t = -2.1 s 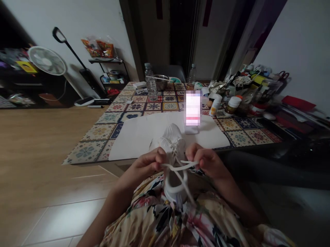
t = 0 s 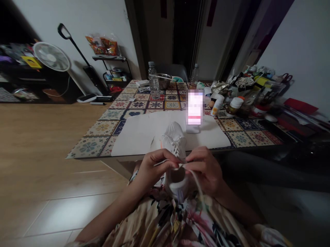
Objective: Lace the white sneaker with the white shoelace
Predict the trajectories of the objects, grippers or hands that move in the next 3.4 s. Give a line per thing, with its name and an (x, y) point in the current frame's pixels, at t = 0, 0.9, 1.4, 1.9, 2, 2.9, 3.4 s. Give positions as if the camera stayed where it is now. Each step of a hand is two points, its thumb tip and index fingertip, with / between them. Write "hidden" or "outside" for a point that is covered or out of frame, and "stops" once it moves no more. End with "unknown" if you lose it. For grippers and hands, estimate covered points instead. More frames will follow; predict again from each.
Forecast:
white shoelace: (180, 163) (177, 156) (177, 157) (178, 155) (178, 153) (180, 153) (176, 153)
left hand: (179, 163)/(172, 167) (165, 158)/(167, 162) (159, 162)/(155, 165) (169, 154)/(167, 158) (174, 160)/(171, 163) (180, 161)/(175, 161) (178, 160)/(178, 157)
right hand: (189, 173)/(184, 173) (187, 156)/(191, 161) (197, 164)/(196, 165) (184, 155)/(183, 158) (181, 154)/(178, 158) (182, 152)/(182, 153) (180, 159)/(178, 159)

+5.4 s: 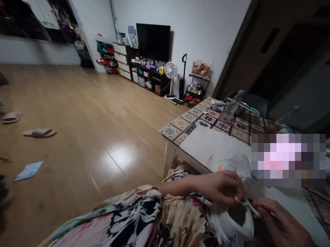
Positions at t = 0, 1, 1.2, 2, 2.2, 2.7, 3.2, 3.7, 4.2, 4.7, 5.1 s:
white shoelace: (247, 203) (232, 199) (227, 199) (253, 201) (249, 209) (254, 206) (249, 201) (249, 189) (238, 189) (238, 191) (247, 188)
white sneaker: (235, 199) (235, 199) (235, 199) (235, 199) (235, 199) (235, 199) (235, 199) (232, 193) (228, 193) (228, 194) (232, 195)
left hand: (240, 208)/(241, 207) (217, 186)/(209, 189) (208, 188)/(203, 185) (243, 228)/(246, 225) (262, 224)/(261, 215) (262, 232)/(253, 225) (263, 217)/(248, 212) (225, 154)/(217, 154) (229, 179)/(221, 181) (221, 185)/(214, 183) (242, 190)/(235, 189)
right hand: (258, 211)/(251, 206) (279, 237)/(272, 244) (249, 212)/(241, 206) (302, 238)/(284, 234) (254, 221)/(246, 213) (260, 222)/(258, 221) (249, 218)/(247, 214) (328, 225)/(314, 230) (258, 203)/(255, 216) (254, 212)/(252, 216) (260, 203)/(253, 203)

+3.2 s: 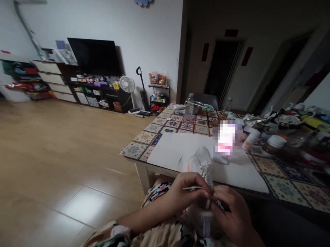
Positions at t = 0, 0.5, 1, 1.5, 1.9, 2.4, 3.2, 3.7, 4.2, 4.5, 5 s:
white shoelace: (207, 189) (206, 179) (203, 182) (204, 183) (206, 178) (206, 179) (206, 178) (207, 179) (204, 180) (204, 181) (207, 189)
left hand: (214, 198)/(208, 199) (182, 155)/(178, 157) (194, 176)/(190, 181) (189, 185)/(185, 186) (201, 182)/(199, 184) (209, 186)/(205, 179) (210, 184)/(207, 182) (210, 181)/(204, 184) (208, 173)/(201, 176) (206, 175)/(200, 176) (207, 194)/(205, 189)
right hand: (213, 203)/(209, 201) (252, 179)/(249, 188) (217, 186)/(220, 198) (217, 195)/(219, 200) (216, 185)/(213, 188) (207, 185)/(207, 185) (210, 183)/(208, 183) (208, 187)/(207, 185) (207, 199)/(208, 206) (206, 197)/(207, 195) outside

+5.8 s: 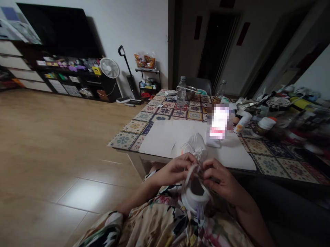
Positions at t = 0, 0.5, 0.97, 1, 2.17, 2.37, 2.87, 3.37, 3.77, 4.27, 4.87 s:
white shoelace: (197, 167) (208, 165) (203, 172) (205, 172) (208, 159) (201, 164) (198, 167) (196, 167) (197, 165) stops
white sneaker: (195, 174) (202, 170) (199, 161) (199, 161) (199, 161) (197, 167) (196, 171) stops
left hand: (193, 177)/(194, 181) (178, 179)/(179, 185) unknown
right hand: (204, 184)/(203, 186) (247, 164)/(241, 167) (205, 180)/(201, 179) (206, 179)/(203, 180) (235, 168)/(228, 171) (246, 161)/(237, 166) (207, 169)/(209, 176) (205, 174)/(206, 175) (210, 175)/(206, 174) (214, 172)/(210, 175) (200, 166)/(201, 168)

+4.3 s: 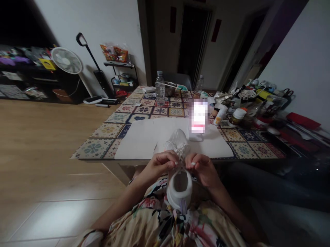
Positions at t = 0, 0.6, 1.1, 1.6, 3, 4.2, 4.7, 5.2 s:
left hand: (175, 165)/(176, 169) (182, 169)/(180, 159) (184, 168)/(178, 168) (183, 166)/(178, 165) (176, 166)/(177, 164) (127, 176)/(134, 179) (182, 166)/(182, 160) (188, 172)/(183, 172)
right hand: (196, 168)/(193, 171) (182, 164)/(183, 166) (185, 163)/(185, 163) (182, 166)/(182, 168) (183, 170)/(183, 171) (230, 165)/(227, 172) (187, 170)/(184, 170) (187, 167)/(188, 172)

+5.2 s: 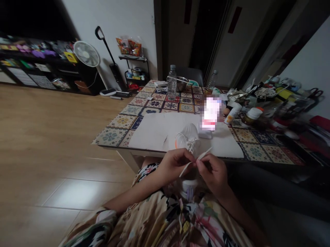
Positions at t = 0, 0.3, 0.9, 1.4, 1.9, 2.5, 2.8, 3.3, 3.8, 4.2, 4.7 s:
white shoelace: (196, 159) (191, 158) (193, 160) (192, 164) (190, 156) (189, 157) (190, 156) stops
left hand: (199, 166)/(193, 167) (195, 166)/(188, 165) (193, 163)/(189, 164) (195, 166)/(188, 165) (168, 137)/(162, 142) (179, 155)/(175, 161) (175, 160)/(173, 163) (185, 150)/(182, 154) (194, 162)/(191, 153) (196, 161)/(189, 159) (193, 160)/(190, 156)
right hand: (197, 162)/(197, 167) (195, 165)/(195, 156) (196, 169)/(193, 166) (194, 173)/(188, 173) (234, 159)/(228, 165) (202, 155)/(207, 167) (203, 163)/(203, 164) (207, 158)/(204, 160) (194, 158)/(192, 157) (194, 159)/(193, 159) (194, 159)/(191, 157)

